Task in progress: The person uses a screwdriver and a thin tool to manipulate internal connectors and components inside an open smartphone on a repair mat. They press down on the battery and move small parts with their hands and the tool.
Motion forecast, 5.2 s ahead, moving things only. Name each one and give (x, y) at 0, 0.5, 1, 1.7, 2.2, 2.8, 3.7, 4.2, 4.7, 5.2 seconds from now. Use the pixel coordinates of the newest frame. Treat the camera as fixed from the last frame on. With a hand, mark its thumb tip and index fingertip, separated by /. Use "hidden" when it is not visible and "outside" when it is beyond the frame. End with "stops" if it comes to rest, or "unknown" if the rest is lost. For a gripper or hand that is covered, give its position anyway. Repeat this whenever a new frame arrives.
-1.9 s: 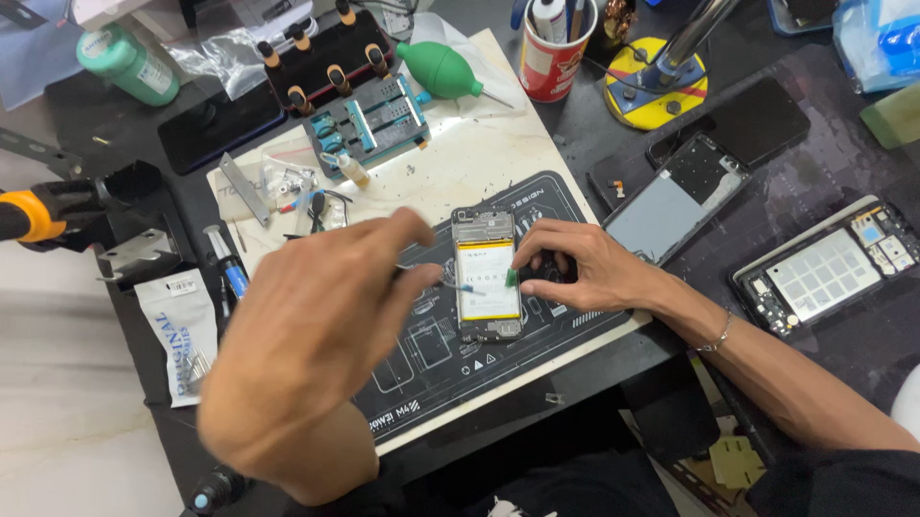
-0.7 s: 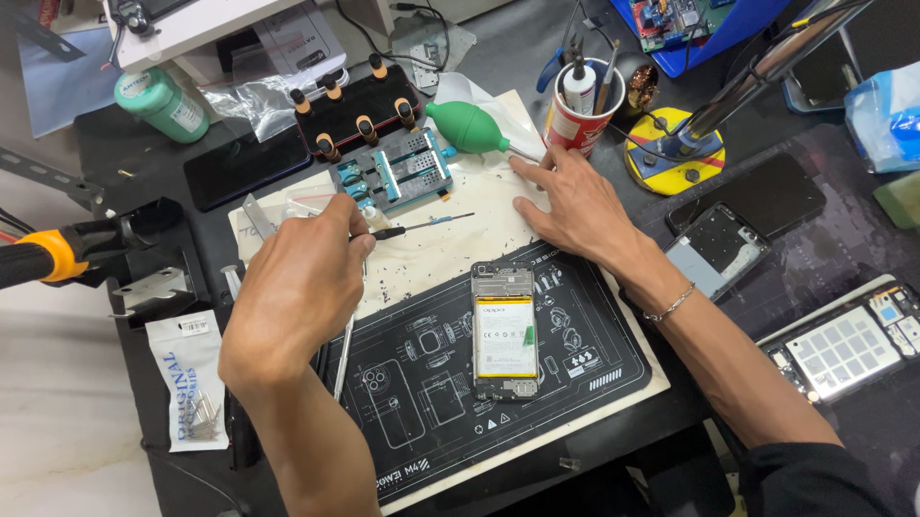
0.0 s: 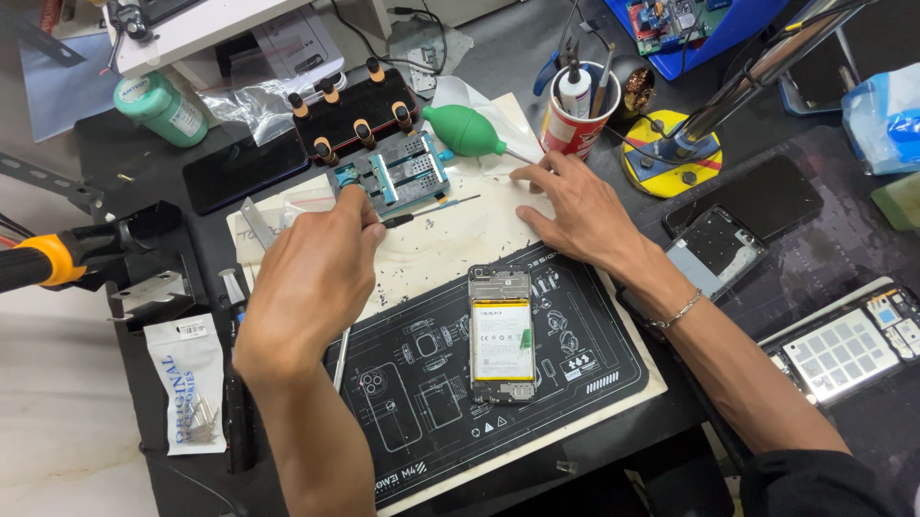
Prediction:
black precision screwdriver with blue tape on shaft: (408, 217) (417, 212) (418, 213) (429, 226) (442, 226) (434, 233) (429, 237) (417, 269) (440, 345) (475, 349)
left hand: (375, 226)/(362, 230) (387, 220)/(373, 223) (386, 221)/(375, 225) (397, 229)/(385, 230) (413, 228)/(398, 231) (399, 231)/(385, 235) (392, 234)/(376, 242) (373, 271)/(357, 268) (396, 352)/(377, 352) (442, 348)/(421, 346)
right hand: (523, 214)/(515, 178) (520, 213)/(504, 179) (518, 211)/(505, 182) (526, 227)/(510, 209) (529, 228)/(515, 211) (516, 233)/(507, 214) (511, 232)/(508, 223) (515, 253)/(510, 241) (537, 333)/(534, 323) (545, 345)/(542, 333)

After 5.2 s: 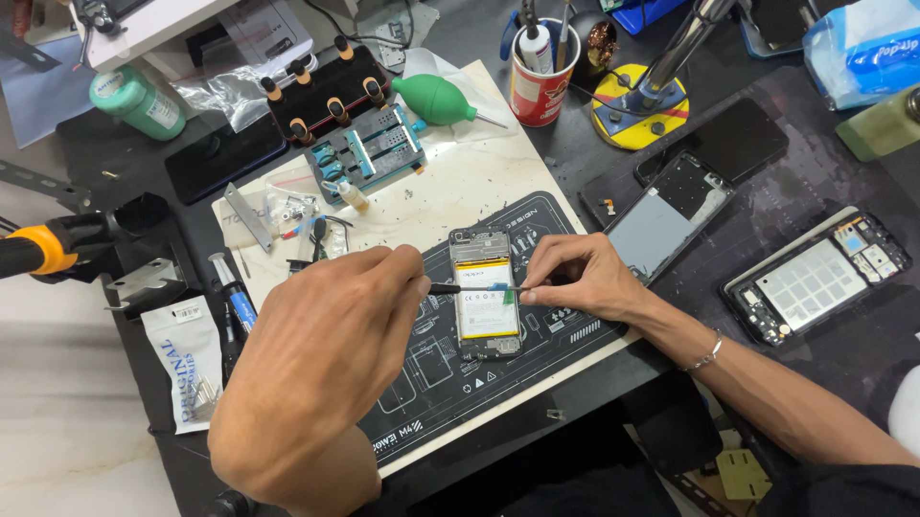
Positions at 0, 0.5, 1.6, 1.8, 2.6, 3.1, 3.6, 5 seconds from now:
black precision screwdriver with blue tape on shaft: (453, 289) (466, 291) hidden hidden hidden (556, 291) stops
left hand: (421, 289)/(403, 290) (442, 299)/(418, 299) (491, 340)/(498, 312) (491, 341)/(500, 305) (512, 362)/(520, 324) (537, 358)/(559, 303) (528, 352)/(561, 274) (541, 345)/(550, 280)
right hand: (531, 300)/(527, 289) (532, 304)/(530, 293) (529, 325)/(517, 305) (529, 326)/(517, 306) (538, 321)/(521, 300) (540, 320)/(519, 303) (537, 329)/(528, 299) (538, 333)/(528, 308)

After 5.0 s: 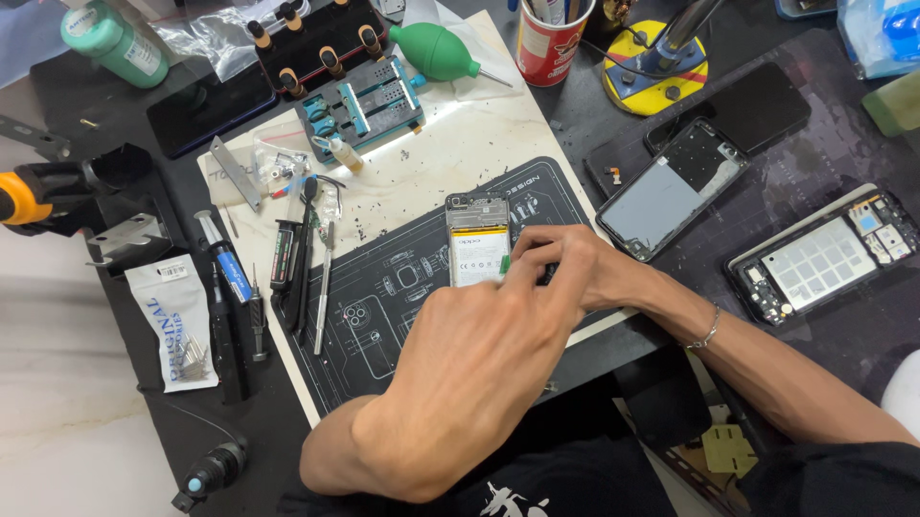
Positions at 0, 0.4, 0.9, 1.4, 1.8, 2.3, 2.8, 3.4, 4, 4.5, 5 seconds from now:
black precision screwdriver with blue tape on shaft: (548, 273) (549, 273) (556, 271) (550, 273) (551, 271) (552, 269) (469, 225) (382, 179) (402, 155) (415, 148) (419, 190)
left hand: (532, 329)/(543, 260) (531, 336)/(538, 282) (540, 335)/(579, 245) (526, 335)/(549, 261) (523, 330)/(533, 265) (538, 336)/(561, 260) (465, 316)/(485, 262) (341, 164)/(324, 181) (367, 145)/(356, 158) (380, 139)/(372, 148) (377, 165)/(368, 180)
right hand: (530, 311)/(521, 285) (529, 299)/(512, 280) (529, 306)/(518, 280) (528, 302)/(514, 278) (521, 304)/(514, 279) (529, 300)/(509, 280) (522, 296)/(512, 278) (527, 196)/(521, 168) (509, 169)/(500, 153) (517, 167)/(507, 148) (514, 219)/(509, 205)

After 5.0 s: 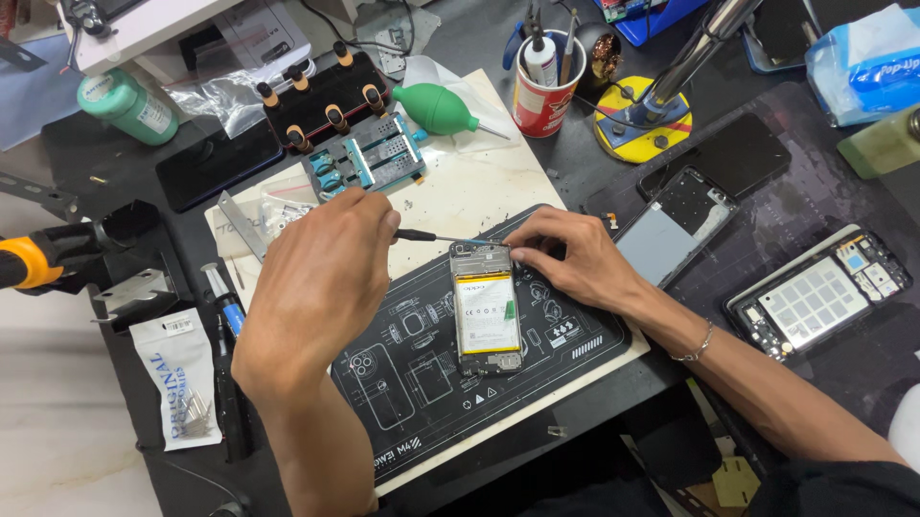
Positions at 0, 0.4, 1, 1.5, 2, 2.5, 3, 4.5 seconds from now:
black precision screwdriver with blue tape on shaft: (430, 237) (438, 240) (440, 243) (430, 269) (437, 324) (443, 333) hidden hidden
left hand: (391, 215)/(380, 228) (400, 219)/(391, 230) (405, 223)/(393, 238) (397, 255)/(384, 258) (413, 318)/(394, 327) (426, 328)/(401, 337) (449, 353)/(423, 374) (441, 366)/(440, 354)
right hand: (516, 257)/(511, 244) (516, 259)/(514, 250) (518, 262)/(516, 254) (517, 281)/(513, 272) (508, 329)/(503, 322) (510, 337)/(506, 327) (510, 362)/(487, 329) (507, 367)/(495, 346)

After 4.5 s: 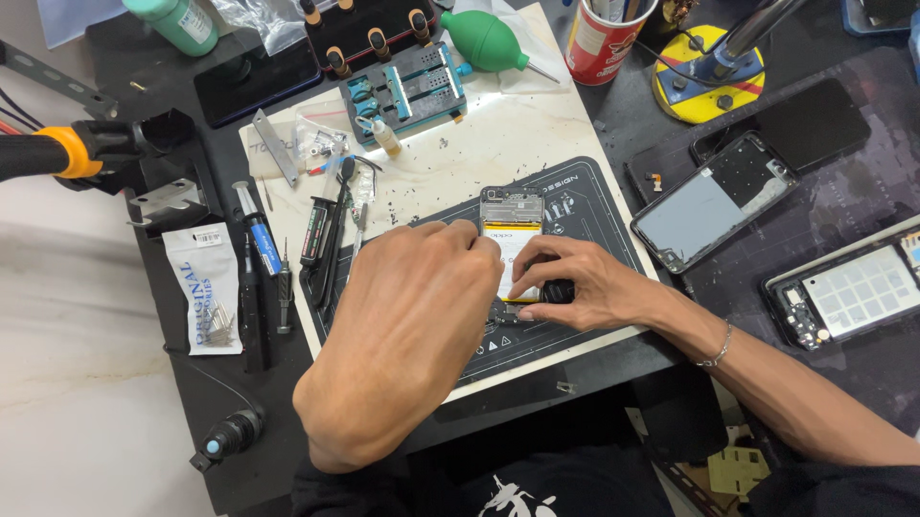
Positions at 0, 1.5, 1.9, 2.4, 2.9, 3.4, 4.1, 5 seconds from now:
left hand: (462, 304)/(462, 292) (469, 306)/(479, 287) (473, 308)/(476, 288) (467, 312)/(474, 296) (472, 311)/(472, 295) (459, 310)/(463, 292) (505, 302)/(519, 250) (500, 305)/(535, 201)
right hand: (526, 321)/(516, 300) (525, 310)/(523, 298) (525, 310)/(527, 300) (527, 309)/(529, 297) (525, 324)/(511, 299) (525, 322)/(513, 299) (529, 318)/(512, 285) (535, 314)/(519, 281)

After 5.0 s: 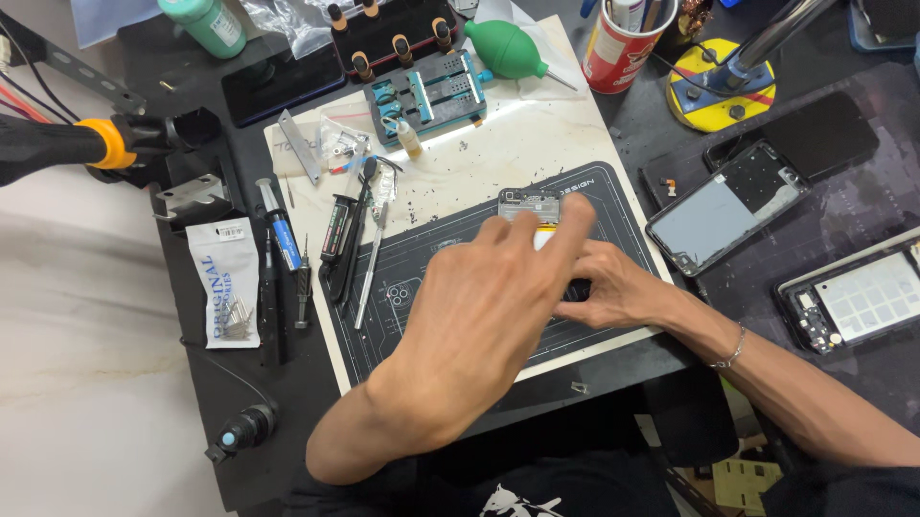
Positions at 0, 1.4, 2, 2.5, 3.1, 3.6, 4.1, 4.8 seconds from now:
left hand: (528, 291)/(568, 189) (534, 299)/(589, 190) (530, 301)/(575, 188) (538, 306)/(583, 202) (526, 309)/(577, 196) (499, 318)/(552, 211) (402, 226)/(389, 203) (389, 225)/(375, 209)
right hand: (551, 311)/(536, 279) (549, 309)/(537, 277) (550, 310)/(537, 280) (554, 309)/(539, 271) (549, 311)/(536, 274) (548, 312)/(535, 276) (558, 324)/(509, 305) (555, 332)/(504, 312)

